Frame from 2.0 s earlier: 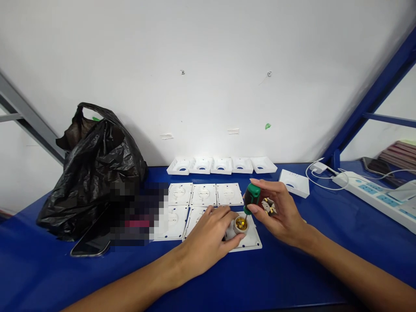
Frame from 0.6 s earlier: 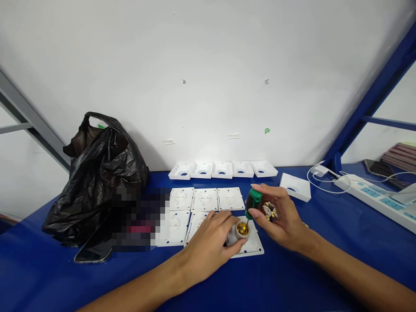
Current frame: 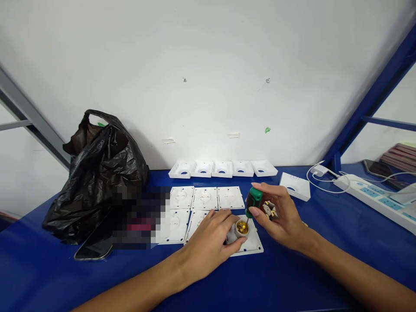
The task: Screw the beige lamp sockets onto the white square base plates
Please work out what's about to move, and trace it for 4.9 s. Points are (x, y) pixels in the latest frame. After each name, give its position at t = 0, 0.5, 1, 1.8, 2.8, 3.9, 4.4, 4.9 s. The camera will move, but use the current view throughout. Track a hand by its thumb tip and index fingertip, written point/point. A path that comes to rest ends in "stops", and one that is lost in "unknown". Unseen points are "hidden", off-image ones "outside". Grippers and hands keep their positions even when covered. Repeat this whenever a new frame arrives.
green and black screwdriver: (253, 202) (252, 202) (253, 202) (254, 202) (254, 202) (271, 189) (269, 184) (275, 185)
beige lamp socket: (241, 230) (241, 230) (241, 229) (241, 230) (242, 230) (239, 226) (238, 223) (235, 221)
white square base plate: (247, 237) (247, 237) (247, 237) (247, 237) (247, 237) (243, 232) (242, 231) (241, 229)
left hand: (244, 239)/(243, 229) (244, 240)/(243, 230) (244, 240)/(242, 231) (244, 240)/(243, 229) (245, 240)/(242, 228) (241, 234)/(243, 222) (238, 233)/(241, 219) (239, 229)/(241, 217)
right hand: (251, 210)/(253, 187) (252, 211)/(253, 187) (252, 210)/(252, 187) (251, 209)/(252, 187) (251, 209)/(254, 185) (267, 190)/(281, 174) (265, 182)/(277, 168) (271, 183)/(282, 169)

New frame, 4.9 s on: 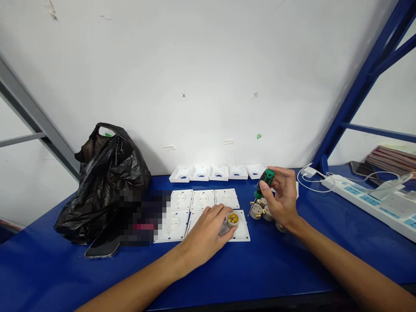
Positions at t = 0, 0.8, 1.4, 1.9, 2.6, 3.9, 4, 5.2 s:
green and black screwdriver: (263, 185) (265, 181) (259, 187) (247, 193) (248, 193) (271, 170) (274, 169) (284, 167)
beige lamp socket: (231, 220) (227, 194) stops
white square base plate: (236, 227) (228, 198) stops
white square base plate: (226, 198) (226, 198) (229, 197) (229, 198) (230, 197) (241, 225) (240, 224) (237, 218)
beige lamp socket: (255, 211) (255, 211) (255, 211) (255, 211) (255, 211) (255, 211) (255, 211) (257, 220)
left hand: (234, 226)/(235, 216) (221, 202)/(225, 199) (229, 201)/(232, 194) (230, 200)/(232, 197) (228, 202)/(231, 194) (238, 228)/(240, 220) (238, 227)/(238, 216) (260, 228)/(264, 214)
right hand: (260, 183)/(268, 170) (261, 179)/(269, 167) (256, 186)/(266, 172) (243, 197)/(249, 181) (243, 197)/(249, 181) (265, 168)/(279, 161) (271, 166)/(284, 158) (280, 160)/(296, 154)

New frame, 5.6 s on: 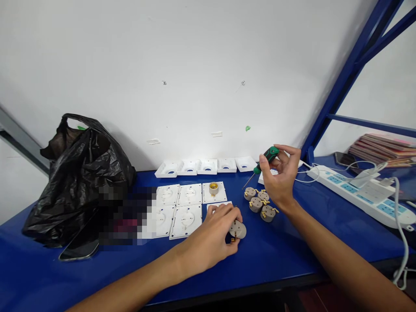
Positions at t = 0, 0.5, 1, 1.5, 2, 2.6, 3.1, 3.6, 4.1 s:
green and black screwdriver: (266, 161) (259, 167) (255, 171) (255, 171) (250, 174) stops
white square base plate: (219, 212) (219, 212) (219, 212) (219, 212) (219, 212) (219, 212) (218, 220) (221, 225) (226, 227)
beige lamp socket: (238, 230) (244, 243) (237, 238) (214, 209) (218, 214) (222, 213) (217, 210) (217, 217) (223, 221)
left hand: (233, 239)/(240, 230) (239, 251)/(252, 239) (246, 255)/(247, 235) (218, 213)/(221, 196) (223, 219)/(225, 202) (224, 219)/(227, 202) (221, 219)/(227, 203) (221, 226)/(226, 214) (228, 233)/(231, 215)
right hand: (260, 157)/(274, 149) (252, 164)/(266, 155) (248, 170)/(262, 159) (248, 170)/(262, 159) (242, 175)/(254, 163) stops

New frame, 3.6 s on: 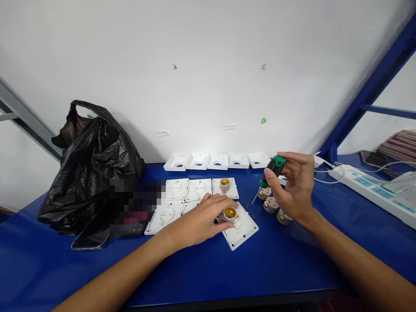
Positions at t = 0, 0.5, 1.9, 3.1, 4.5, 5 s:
green and black screwdriver: (272, 172) (272, 171) (271, 172) (252, 178) (249, 189) (250, 193)
white square base plate: (238, 227) (245, 230) (248, 235) (240, 239) (238, 239) (235, 236)
beige lamp socket: (229, 215) (237, 221) (243, 228) (236, 230) stops
left hand: (233, 226)/(239, 212) (241, 234)/(245, 214) (251, 242)/(250, 224) (239, 244)/(246, 217) (246, 249)/(234, 228) (248, 248)/(234, 227)
right hand: (263, 172)/(277, 158) (263, 172)/(277, 157) (262, 173)/(276, 158) (247, 181)/(253, 164) (244, 188)/(251, 172) (244, 196)/(252, 176)

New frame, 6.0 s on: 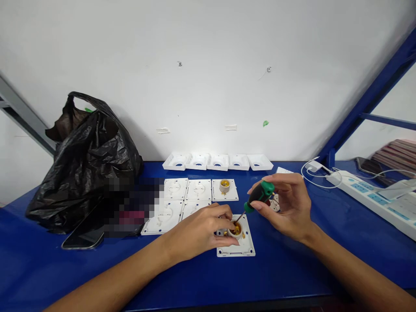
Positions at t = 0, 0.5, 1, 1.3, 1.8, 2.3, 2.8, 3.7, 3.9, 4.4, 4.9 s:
green and black screwdriver: (258, 197) (261, 192) (254, 196) (254, 197) (252, 195) (248, 198) (252, 195) (249, 197) (248, 196) (247, 199) (244, 198)
left hand: (239, 247)/(240, 238) (241, 248)/(236, 224) (240, 253)/(239, 224) (240, 251)/(238, 226) (238, 249)/(236, 227) (239, 248)/(236, 229) (239, 248)/(237, 228) (240, 248)/(237, 228) (240, 247)/(238, 227) (239, 247)/(236, 229) (239, 247)/(236, 231)
right hand: (249, 203)/(264, 183) (254, 196)/(269, 177) (247, 201)/(259, 181) (247, 204)/(258, 183) (244, 203)/(253, 179) (244, 205)/(241, 180) (249, 201)/(249, 176) (246, 204)/(246, 179) (246, 205)/(243, 177) (245, 206)/(239, 181) (244, 204)/(239, 174)

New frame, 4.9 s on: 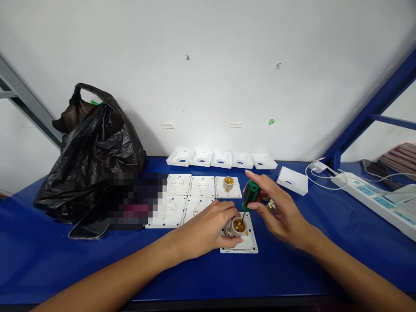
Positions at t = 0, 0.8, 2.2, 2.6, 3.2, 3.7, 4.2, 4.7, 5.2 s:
right hand: (249, 202)/(246, 171) (251, 201)/(251, 170) (250, 202)/(249, 170) (247, 209)/(250, 176) (248, 203)/(248, 173) (245, 206)/(245, 175) (247, 203)/(246, 170) (247, 205)/(250, 172) (245, 208)/(253, 180)

